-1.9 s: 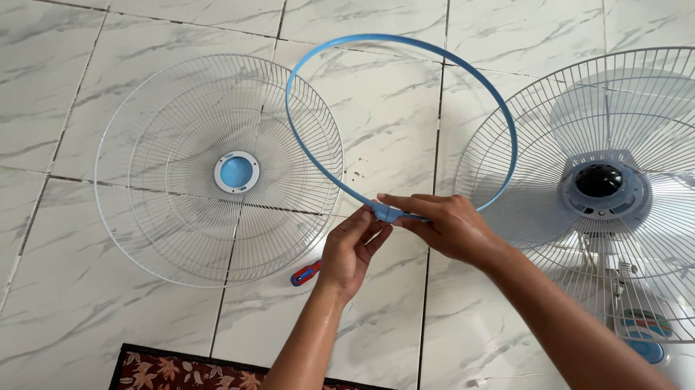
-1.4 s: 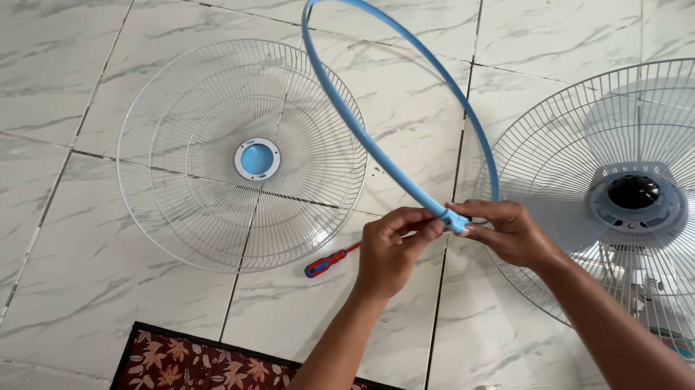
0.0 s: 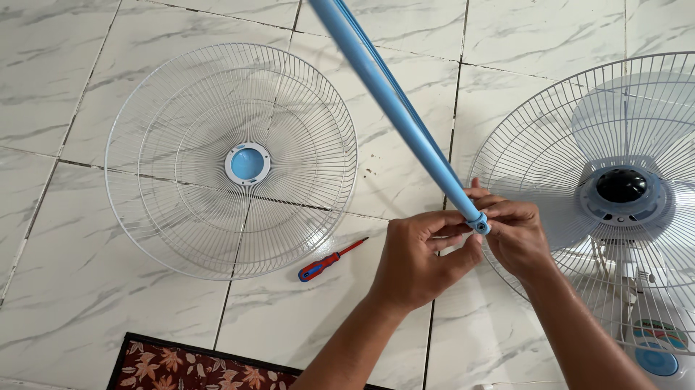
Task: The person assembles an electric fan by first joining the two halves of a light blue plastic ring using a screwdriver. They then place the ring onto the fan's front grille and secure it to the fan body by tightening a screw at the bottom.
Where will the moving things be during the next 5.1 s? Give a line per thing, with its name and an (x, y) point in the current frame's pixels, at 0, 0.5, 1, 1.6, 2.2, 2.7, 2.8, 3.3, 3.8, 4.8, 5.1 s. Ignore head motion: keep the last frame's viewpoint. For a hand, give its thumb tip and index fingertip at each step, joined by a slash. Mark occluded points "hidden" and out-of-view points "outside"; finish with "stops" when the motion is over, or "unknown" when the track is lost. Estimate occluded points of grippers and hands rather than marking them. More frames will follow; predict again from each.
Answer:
light blue plastic ring: (397, 104) (355, 107) (361, 127) (364, 122) (366, 124) (354, 127) (350, 129) (339, 124) (348, 124) (365, 128) (371, 128)
left hand: (480, 241)/(478, 220) (452, 227)/(456, 210) (441, 218)/(457, 199) (447, 212)/(457, 200) (442, 216)/(451, 203) (455, 218)/(472, 201) (463, 225)/(477, 205) (478, 222)/(488, 205) (469, 214)/(480, 198) (449, 218)/(470, 205) (440, 215)/(466, 210)
right hand: (483, 226)/(483, 217) (463, 226)/(463, 214) (465, 215)/(473, 207) (462, 221)/(462, 210) (473, 216)/(458, 214) (466, 220)/(467, 211) (470, 219)/(470, 211) (503, 211)/(482, 209) (485, 213)/(473, 209) (471, 223)/(463, 216) (467, 226)/(459, 225)

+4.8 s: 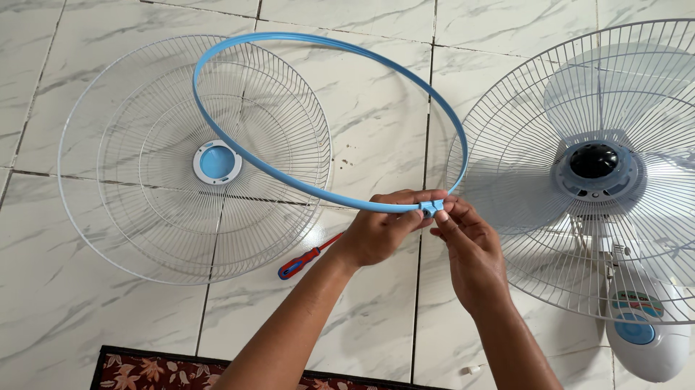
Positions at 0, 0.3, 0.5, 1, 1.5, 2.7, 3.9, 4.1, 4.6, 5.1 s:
light blue plastic ring: (330, 122) (337, 121) (348, 119) (380, 105) (370, 100) (365, 107) (371, 112) stops
red and blue screwdriver: (312, 255) (312, 255) (312, 255) (312, 255) (312, 255) (361, 264) (440, 226) (441, 223) (441, 219) (442, 214)
left hand: (421, 209)/(443, 194) (413, 207)/(439, 199) (410, 205)/(425, 198) (387, 203)/(397, 202) (389, 197)/(401, 208) (378, 195)/(388, 206) (373, 198)/(383, 211) (373, 197)/(383, 210) (375, 197)/(385, 212) (369, 204)/(381, 202)
right hand: (444, 213)/(437, 206) (441, 216)/(433, 215) (443, 213)/(433, 213) (416, 207)/(413, 209) (416, 214)/(412, 214) (345, 288)/(353, 279) (439, 237)/(438, 222) (440, 235)/(438, 219) (441, 229)/(441, 214) (440, 225)/(440, 213)

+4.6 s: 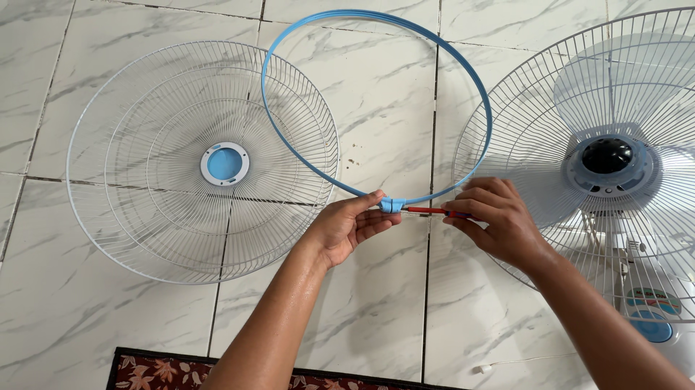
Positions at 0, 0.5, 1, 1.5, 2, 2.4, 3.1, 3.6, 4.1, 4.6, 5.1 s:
left hand: (381, 191)/(391, 206) (375, 199)/(387, 197) (378, 204)/(388, 199) (380, 205)/(389, 200) (377, 206)/(388, 205) (375, 207)/(384, 206) (378, 211)/(388, 202) (377, 213)/(386, 206) (379, 213)/(389, 208) (383, 218)/(391, 212) (386, 209)/(396, 207)
right hand: (448, 223)/(448, 208) (448, 219)/(447, 207) (451, 220)/(448, 207) (455, 221)/(450, 203) (455, 228)/(456, 207) (452, 225)/(452, 216) (456, 227)/(454, 208) (458, 225)/(456, 208) (452, 229)/(455, 221) (451, 231)/(457, 228) (453, 237)/(457, 222)

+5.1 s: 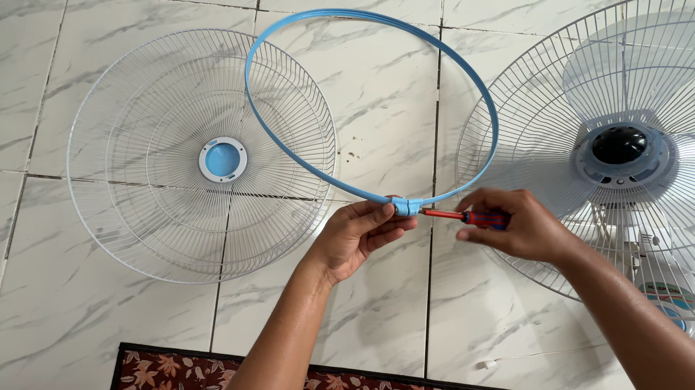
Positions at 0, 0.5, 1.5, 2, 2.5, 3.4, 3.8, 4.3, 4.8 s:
left hand: (389, 206)/(400, 203) (387, 208)/(396, 205) (383, 208)/(394, 206) (380, 205)/(392, 207) (380, 205)/(392, 204) (380, 210)/(394, 205) (382, 212)/(396, 211) (380, 212)/(394, 212) (380, 218)/(391, 214)
right hand: (460, 232)/(465, 216) (462, 231)/(466, 209) (459, 224)/(468, 230) (454, 233)/(467, 220) (457, 222)/(460, 228) (457, 228)/(466, 233) (466, 231)/(463, 211) (458, 241)/(464, 239) (454, 232)/(461, 221)

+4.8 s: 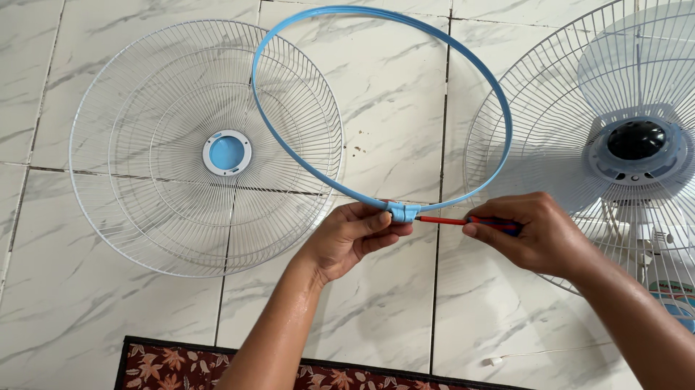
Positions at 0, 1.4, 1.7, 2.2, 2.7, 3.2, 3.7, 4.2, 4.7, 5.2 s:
red and blue screwdriver: (467, 222) (417, 236) stops
left hand: (386, 215)/(398, 211) (348, 210)/(355, 214) (345, 215)/(353, 217) (342, 211)/(350, 217) (341, 213)/(349, 211) stops
right hand: (462, 230)/(469, 218) (414, 247)/(419, 232) (415, 246)/(419, 227) (412, 249)/(417, 229) (410, 250)/(416, 229) (412, 249)/(416, 229) (415, 249)/(419, 228) (412, 255)/(427, 230) (417, 246)/(422, 236) (422, 248)/(423, 229)

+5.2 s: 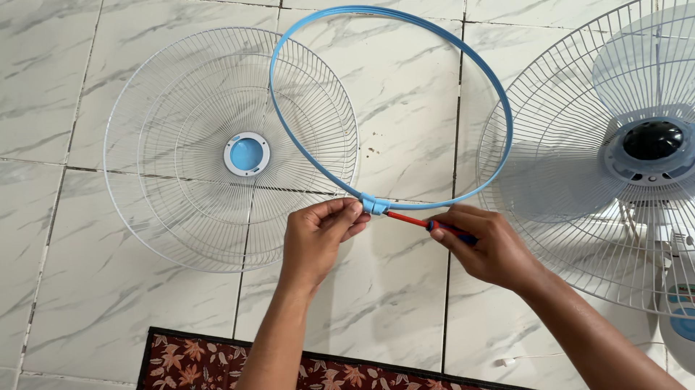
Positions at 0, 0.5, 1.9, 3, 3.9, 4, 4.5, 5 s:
light blue plastic ring: (391, 107) (389, 110) (390, 106) (382, 111) (307, 90) (304, 96) (355, 107) (393, 125)
red and blue screwdriver: (430, 225) (430, 228) (430, 224) (460, 239) (475, 192) (473, 191) (480, 195) (474, 185)
left hand: (355, 206)/(361, 206) (353, 211)/(359, 205) (372, 219)/(359, 196) (350, 197)/(362, 194) (418, 213)/(419, 209) (415, 208)/(417, 201) (426, 218)/(425, 201) (398, 204)/(409, 194)
right hand: (434, 238)/(435, 221) (426, 243)/(444, 228) (432, 233)/(437, 224) (449, 247)/(474, 251) (438, 212)/(467, 213) (438, 212)/(460, 213) (449, 218)/(448, 211) (445, 224)/(458, 222)

